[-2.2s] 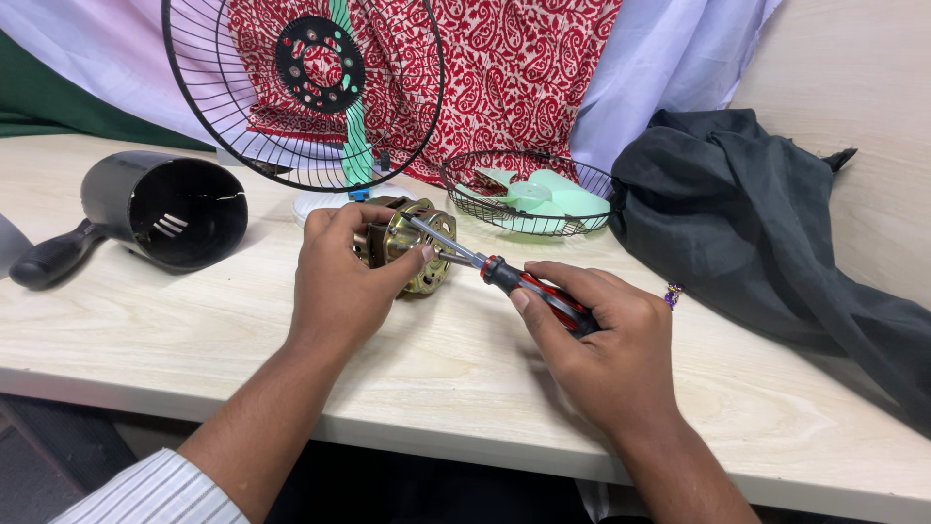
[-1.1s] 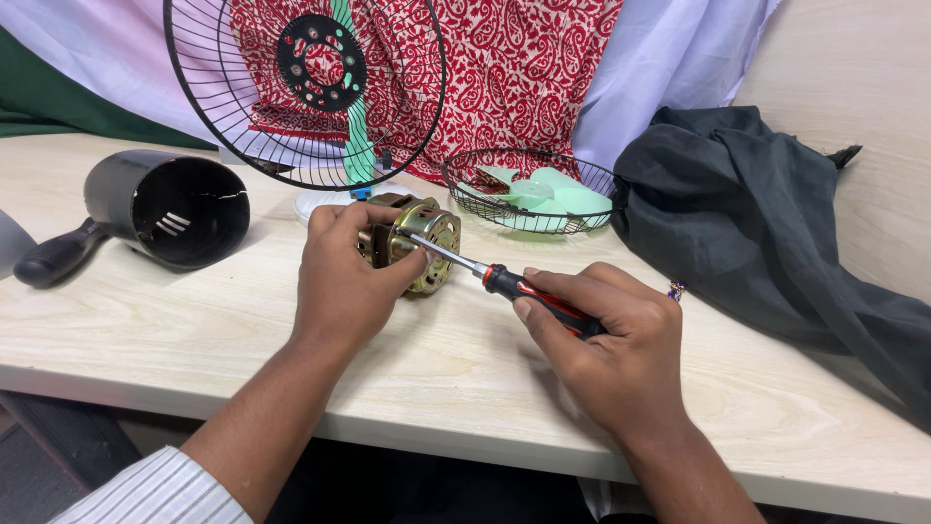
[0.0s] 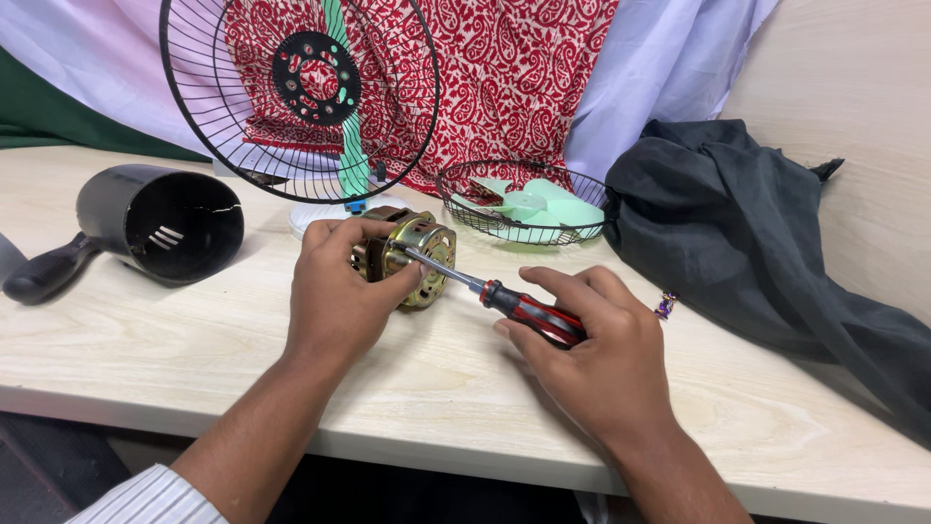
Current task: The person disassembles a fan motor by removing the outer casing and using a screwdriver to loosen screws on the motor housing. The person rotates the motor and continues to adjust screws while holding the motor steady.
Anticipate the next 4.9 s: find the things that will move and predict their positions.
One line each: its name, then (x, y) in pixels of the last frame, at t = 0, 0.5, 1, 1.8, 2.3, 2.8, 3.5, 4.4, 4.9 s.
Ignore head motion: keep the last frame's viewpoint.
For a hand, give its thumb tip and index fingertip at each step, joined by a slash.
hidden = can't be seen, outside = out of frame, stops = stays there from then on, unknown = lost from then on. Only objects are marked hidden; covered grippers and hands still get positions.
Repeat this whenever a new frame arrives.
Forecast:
left hand: (422, 272)/(392, 238) (419, 275)/(391, 239) (418, 272)/(389, 236) (416, 275)/(388, 241) (414, 271)/(384, 238) (417, 273)/(385, 238) (423, 275)/(386, 234) (389, 244)/(384, 234) (388, 242)/(382, 234)
right hand: (505, 325)/(527, 279) (510, 329)/(523, 284) (529, 318)/(535, 293) (520, 316)/(527, 305) (506, 331)/(518, 281) (518, 334)/(514, 286) (521, 319)/(520, 283) (528, 326)/(527, 271) (525, 332)/(523, 281)

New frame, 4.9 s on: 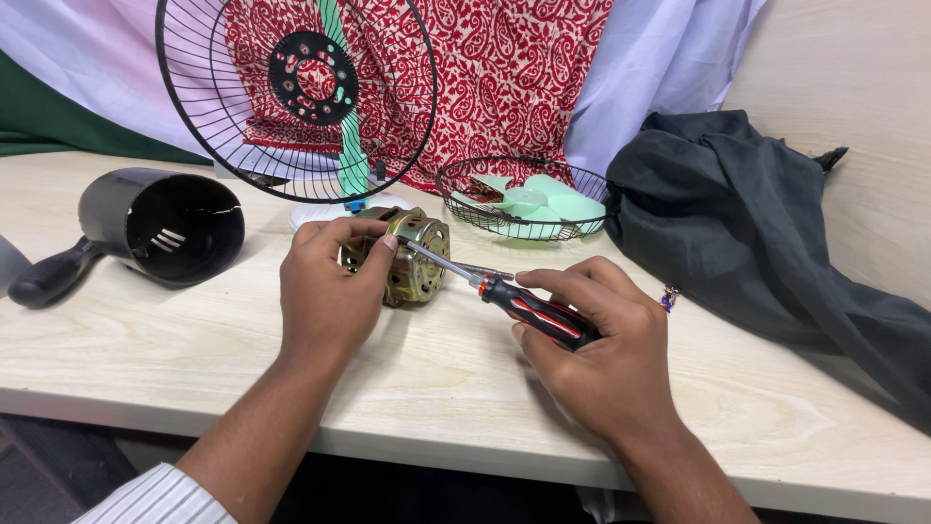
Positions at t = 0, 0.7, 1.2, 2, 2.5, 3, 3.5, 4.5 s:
right hand: (526, 329)/(524, 278) (526, 330)/(524, 283) (526, 331)/(525, 288) (524, 331)/(525, 288) (520, 332)/(523, 289) (518, 316)/(536, 275) (522, 313)/(532, 274) (525, 309)/(539, 267)

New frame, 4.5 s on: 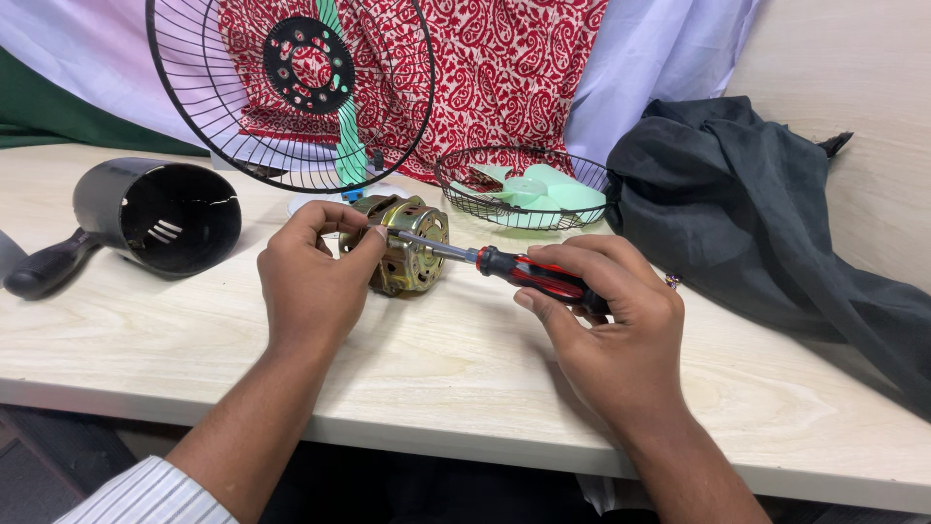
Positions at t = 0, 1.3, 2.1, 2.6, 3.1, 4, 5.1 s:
right hand: (523, 297)/(536, 254) (532, 293)/(542, 259) (523, 290)/(535, 272) (516, 302)/(532, 267) (523, 308)/(533, 245) (523, 320)/(527, 255) (510, 310)/(523, 267)

